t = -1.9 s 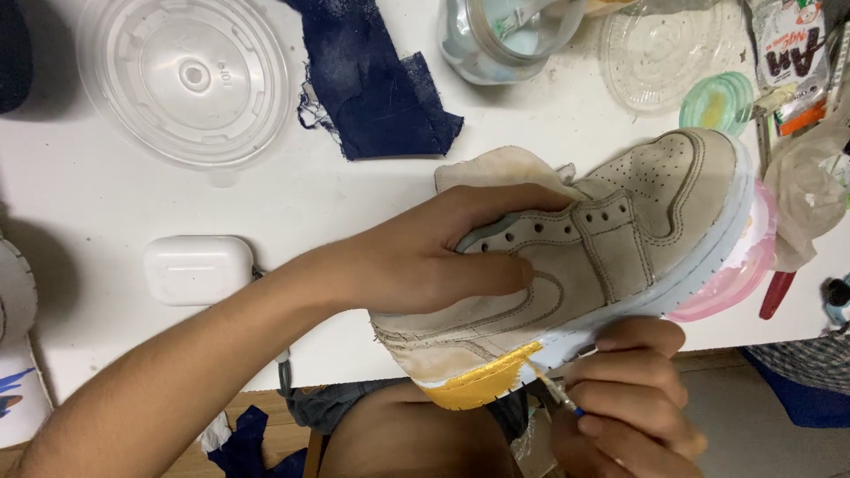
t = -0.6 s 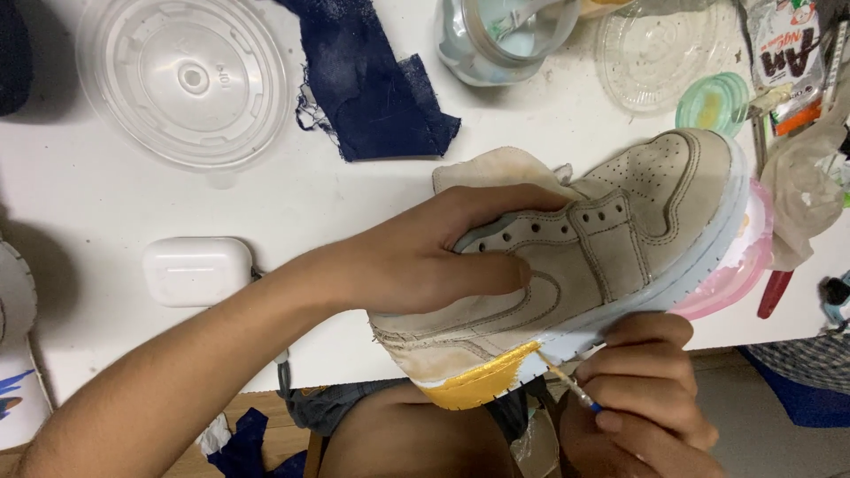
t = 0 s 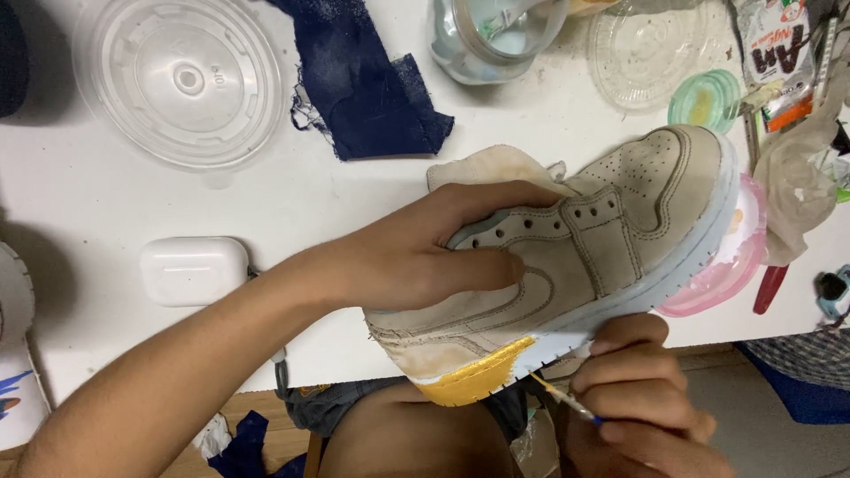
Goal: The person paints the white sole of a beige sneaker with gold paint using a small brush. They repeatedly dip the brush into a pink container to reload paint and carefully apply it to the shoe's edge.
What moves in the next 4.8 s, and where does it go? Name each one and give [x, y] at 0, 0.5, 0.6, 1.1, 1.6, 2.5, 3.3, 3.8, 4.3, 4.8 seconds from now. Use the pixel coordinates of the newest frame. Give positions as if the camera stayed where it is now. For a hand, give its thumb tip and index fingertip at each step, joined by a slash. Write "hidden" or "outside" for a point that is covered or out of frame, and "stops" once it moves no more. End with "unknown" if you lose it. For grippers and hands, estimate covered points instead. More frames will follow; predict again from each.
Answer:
small blue-handled paintbrush: [592, 417] [794, 316] [796, 313] [790, 299] [796, 300] [585, 405] [578, 405] stops
right hand: [647, 450]/[617, 430] [792, 297]/[761, 291] [789, 291]/[752, 284] [783, 274]/[741, 276] [791, 276]/[750, 273] [622, 432]/[591, 420] [602, 426]/[584, 420] [611, 431]/[584, 419] [600, 433]/[579, 417] [616, 450]/[586, 417]

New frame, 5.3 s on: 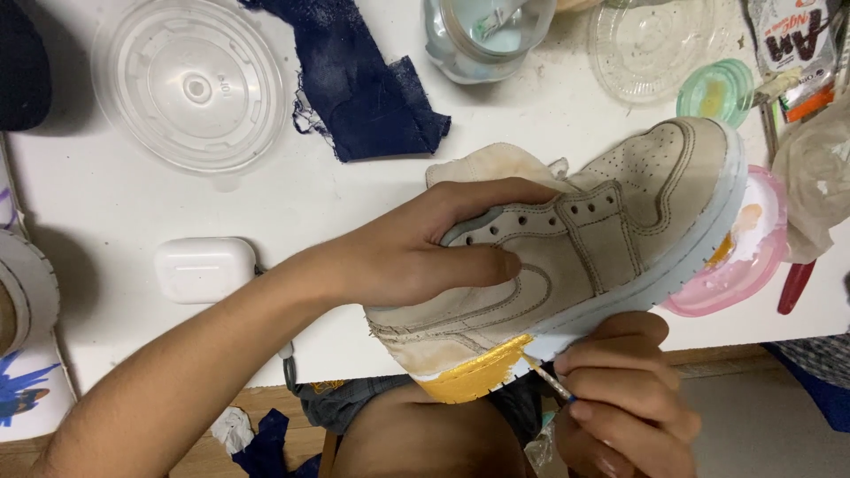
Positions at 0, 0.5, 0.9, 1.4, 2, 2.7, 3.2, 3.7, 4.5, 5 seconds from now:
small blue-handled paintbrush: [568, 397] [568, 397] [568, 396] [563, 410] [571, 413] outside [812, 305] [812, 299] [577, 435] [566, 414]
left hand: [512, 264]/[559, 199] [510, 264]/[558, 198] [510, 264]/[555, 200] [511, 264]/[556, 198] [513, 264]/[559, 199] [510, 264]/[559, 197] [496, 264]/[540, 197] [508, 265]/[554, 199] stops
right hand: [611, 459]/[586, 416] [602, 432]/[587, 410] [606, 434]/[586, 412] [581, 417]/[576, 417] [601, 433]/[592, 423] outside/[829, 320] [806, 281]/[762, 271] [807, 278]/[763, 273] [618, 461]/[591, 453] [583, 435]/[576, 429]

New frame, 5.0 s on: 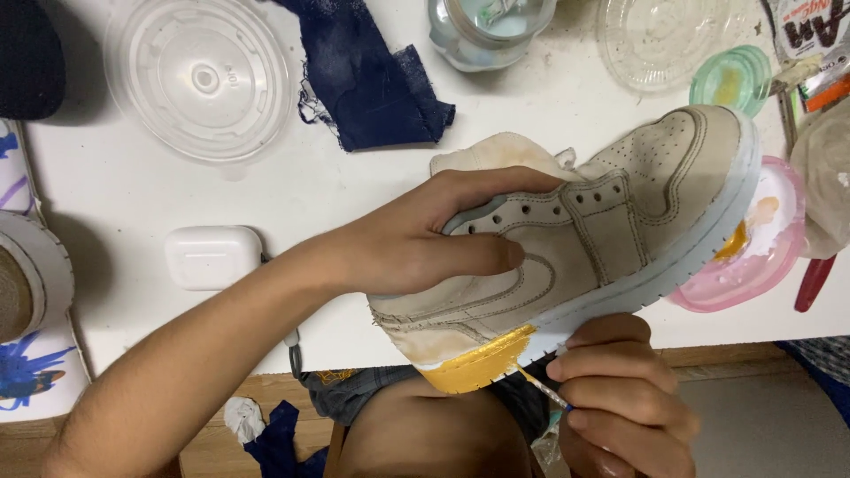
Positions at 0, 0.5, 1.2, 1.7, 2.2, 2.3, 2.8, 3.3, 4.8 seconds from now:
right hand: [583, 427]/[578, 422] [584, 430]/[573, 420] [587, 426]/[580, 417] [601, 440]/[576, 416] [591, 440]/[572, 415] [582, 430]/[568, 417] [597, 440]/[570, 415] [609, 447]/[583, 414] [587, 440]/[567, 410]

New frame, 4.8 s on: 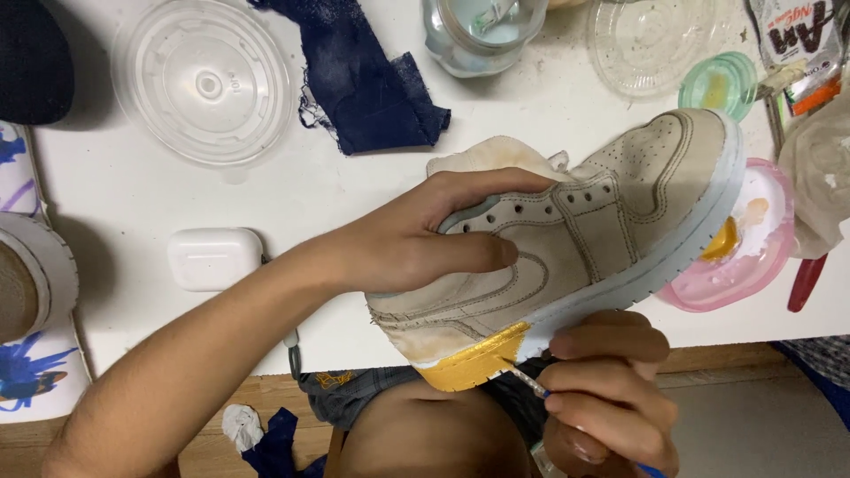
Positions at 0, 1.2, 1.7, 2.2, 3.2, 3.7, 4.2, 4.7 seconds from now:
small blue-handled paintbrush: [546, 394] [550, 399] [562, 401] [580, 396] [803, 288] [840, 303] [619, 414] [579, 391]
left hand: [507, 251]/[552, 194] [507, 251]/[553, 195] [507, 253]/[556, 194] [506, 253]/[553, 194] [483, 251]/[524, 188] [486, 252]/[530, 188] [504, 250]/[553, 193] [505, 252]/[553, 193]
right hand: [577, 431]/[558, 404] [596, 448]/[565, 406] [607, 448]/[576, 408] [627, 451]/[587, 402] [797, 266]/[754, 262] [849, 281]/[800, 278] [699, 453]/[658, 421] [630, 448]/[593, 399]

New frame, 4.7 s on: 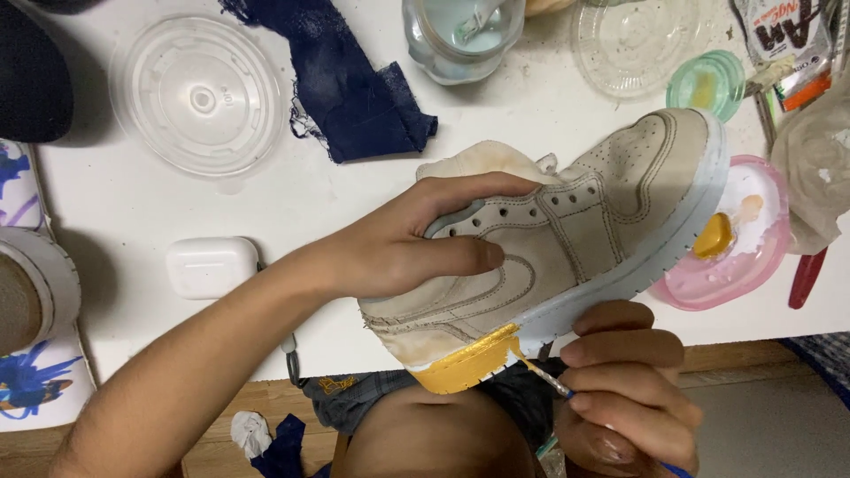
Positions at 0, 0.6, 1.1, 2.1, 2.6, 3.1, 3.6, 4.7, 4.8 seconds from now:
small blue-handled paintbrush: [568, 393] [567, 397] [550, 392] [555, 388] [564, 395] [550, 385] [558, 388] [580, 393] [558, 399]
right hand: [618, 449]/[584, 401] [621, 448]/[589, 405] [597, 448]/[570, 401] [605, 436]/[579, 394] [618, 442]/[582, 395] [606, 438]/[567, 394] [617, 438]/[574, 394] [639, 451]/[597, 403] [622, 454]/[582, 407]

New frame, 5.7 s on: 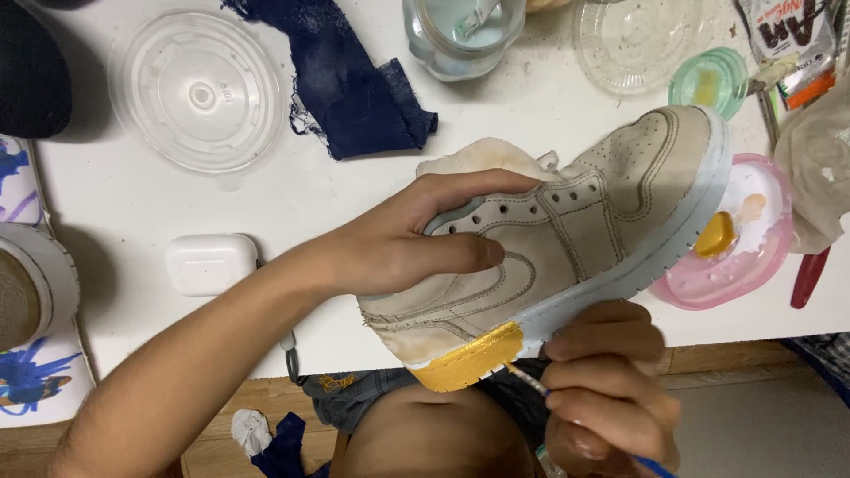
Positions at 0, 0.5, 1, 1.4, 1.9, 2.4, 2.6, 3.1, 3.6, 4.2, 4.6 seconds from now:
small blue-handled paintbrush: [547, 393] [539, 401] [544, 401] [533, 403] [552, 411] [831, 312] [809, 298] [807, 291] [546, 436] [526, 415] [537, 413]
left hand: [495, 253]/[541, 194] [497, 253]/[543, 194] [498, 254]/[545, 195] [497, 252]/[544, 191] [494, 251]/[542, 193] [480, 253]/[521, 186] [478, 253]/[518, 188] [489, 250]/[539, 191] stops
right hand: [606, 452]/[569, 403] [587, 444]/[559, 408] [586, 428]/[564, 407] [579, 450]/[556, 413] [609, 467]/[576, 413] [828, 293]/[782, 275] [810, 278]/[763, 267] [807, 273]/[763, 262] [591, 477]/[572, 452] [568, 465]/[550, 427] [580, 462]/[561, 423]

